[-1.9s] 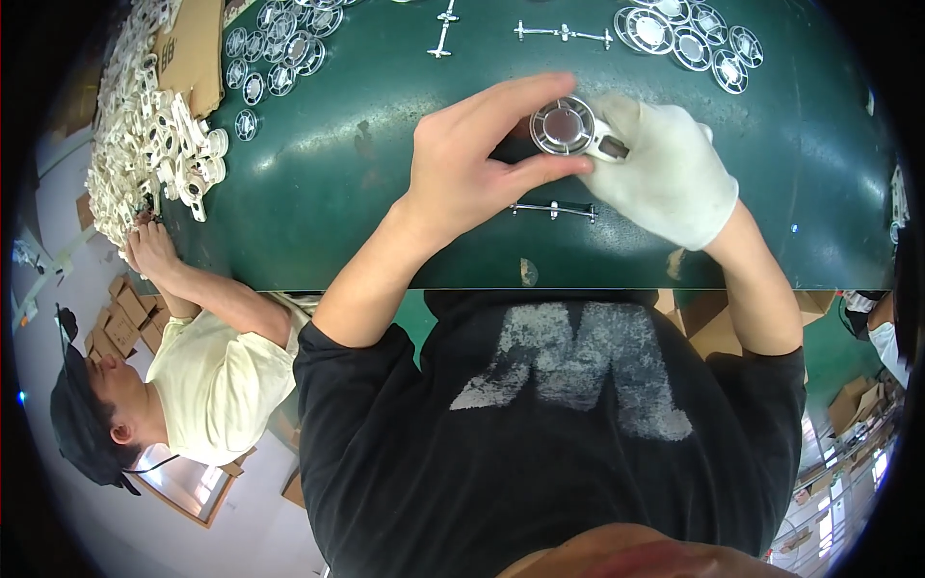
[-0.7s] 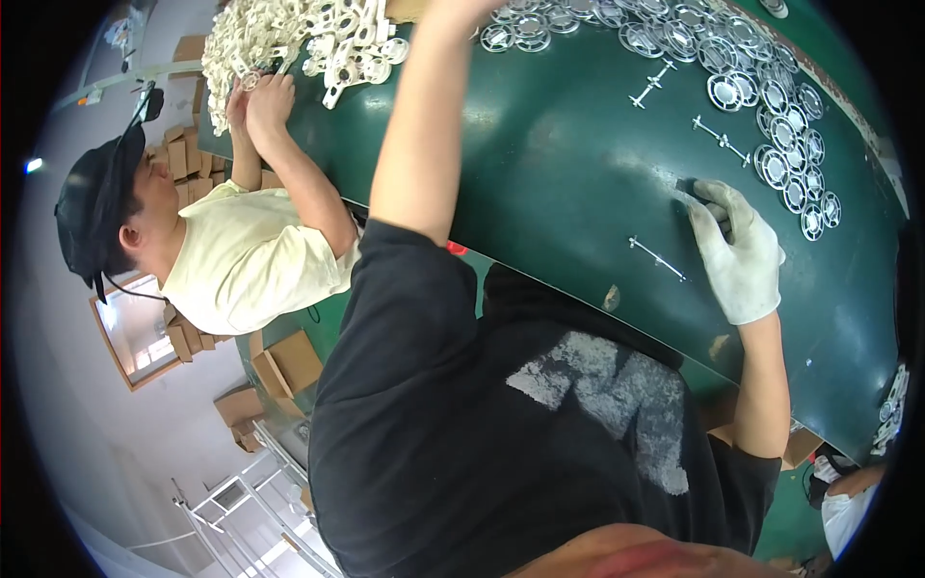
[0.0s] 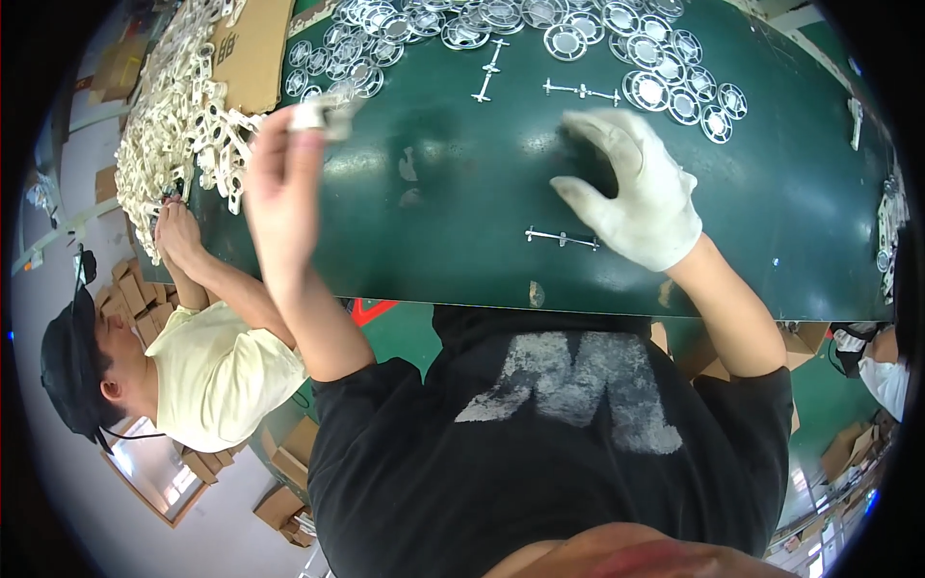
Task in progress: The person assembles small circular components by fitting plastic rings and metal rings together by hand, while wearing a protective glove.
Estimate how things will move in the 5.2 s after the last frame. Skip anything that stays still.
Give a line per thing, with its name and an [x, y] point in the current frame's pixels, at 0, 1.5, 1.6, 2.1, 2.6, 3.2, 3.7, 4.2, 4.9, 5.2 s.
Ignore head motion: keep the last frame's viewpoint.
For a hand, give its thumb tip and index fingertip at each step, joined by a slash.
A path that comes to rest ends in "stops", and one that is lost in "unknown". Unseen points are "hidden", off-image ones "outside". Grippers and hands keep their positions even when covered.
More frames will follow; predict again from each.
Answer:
white plastic mini-fan body: [324, 116] [622, 161] [623, 164] [618, 159] hidden hidden hidden hidden hidden hidden
round chrome grille ring: [565, 42] [595, 141] [595, 148] [595, 156] hidden hidden hidden hidden hidden hidden
white plastic mini-fan body: hidden hidden hidden hidden hidden [245, 125] [707, 57] [643, 75] [615, 124] [629, 146]
round chrome grille ring: [646, 91] [646, 91] [646, 91] [646, 91] [646, 91] [646, 91] [646, 91] [584, 69] [576, 104] [633, 153]
left hand: [321, 130]/[317, 114] [581, 168]/[612, 116] [576, 175]/[613, 124] [601, 168]/[621, 133] outside [277, 137]/[243, 138] [637, 107]/[621, 43] [587, 103]/[593, 46] [582, 131]/[574, 76] [592, 166]/[618, 143]
right hand: [572, 181]/[576, 124] [607, 158]/[613, 147] [597, 171]/[602, 166] [579, 174]/[592, 159] [597, 151]/[597, 127] [591, 153]/[588, 119] [687, 62]/[703, 53] [636, 91]/[649, 63] [601, 141]/[608, 104] [595, 164]/[589, 154]

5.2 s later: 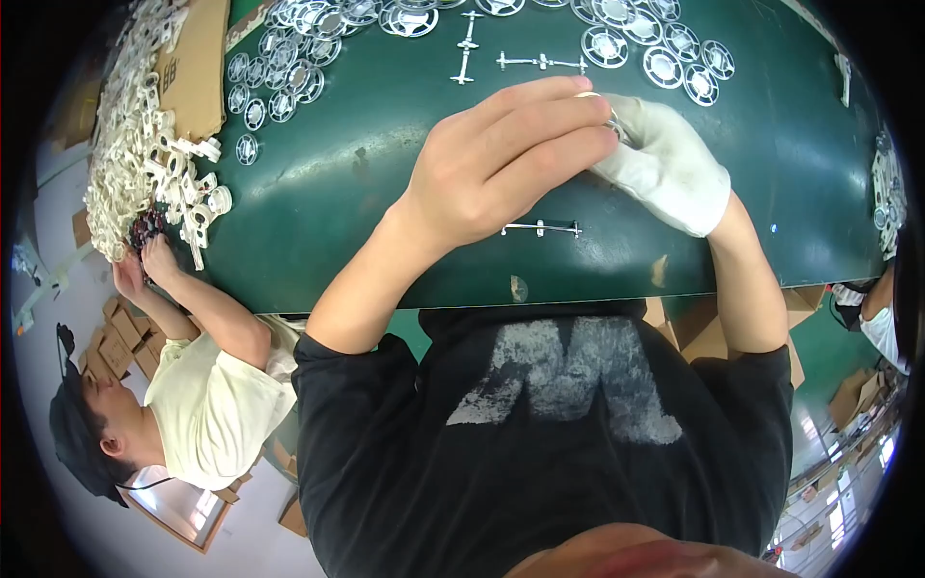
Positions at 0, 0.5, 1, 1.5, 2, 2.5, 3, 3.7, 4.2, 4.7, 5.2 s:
round chrome grille ring: [613, 127] [569, 121] hidden hidden hidden hidden hidden hidden hidden hidden hidden
white plastic mini-fan body: hidden hidden hidden [198, 140] [661, 33] [649, 58] [612, 115] [601, 130] [601, 133] [594, 106] [596, 133]
round chrome grille ring: [604, 48] [604, 48] [604, 48] [604, 48] [604, 48] [553, 30] [577, 99] [574, 141] [571, 136] [580, 110] [564, 110]
left hand: [567, 144]/[594, 119] [586, 128]/[602, 95] outside [215, 131]/[192, 143] [594, 67]/[609, 18] [554, 20]/[561, 4] [580, 110]/[595, 54] [570, 150]/[601, 96] [598, 147]/[612, 102] [586, 99]/[604, 84] [562, 82]/[591, 80]
right hand: [570, 143]/[562, 130] [555, 132]/[565, 108] [575, 124]/[570, 99] [570, 122]/[564, 101] [635, 47]/[641, 25] [633, 54]/[639, 37] [589, 113]/[599, 99] [569, 148]/[571, 157] [563, 143]/[576, 116] [552, 129]/[580, 147] [580, 168]/[563, 167]

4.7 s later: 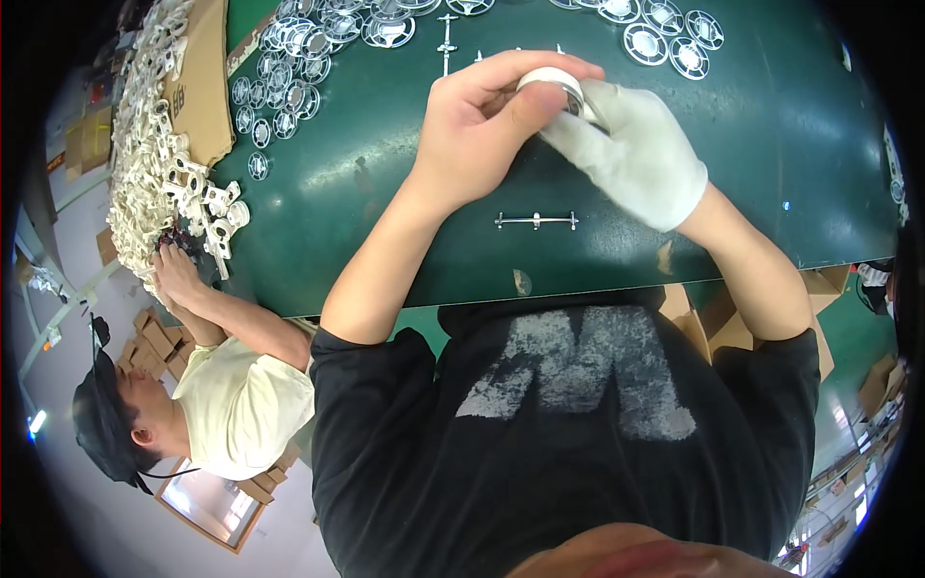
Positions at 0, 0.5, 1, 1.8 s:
white plastic mini-fan body: [569, 92] [575, 120] [600, 136] hidden
left hand: [555, 87]/[579, 69] [526, 74]/[567, 66] [521, 77]/[552, 68] [247, 193]/[224, 196]
right hand: [530, 121]/[565, 135] [562, 157]/[548, 158] [573, 100]/[551, 140] [544, 136]/[538, 142]

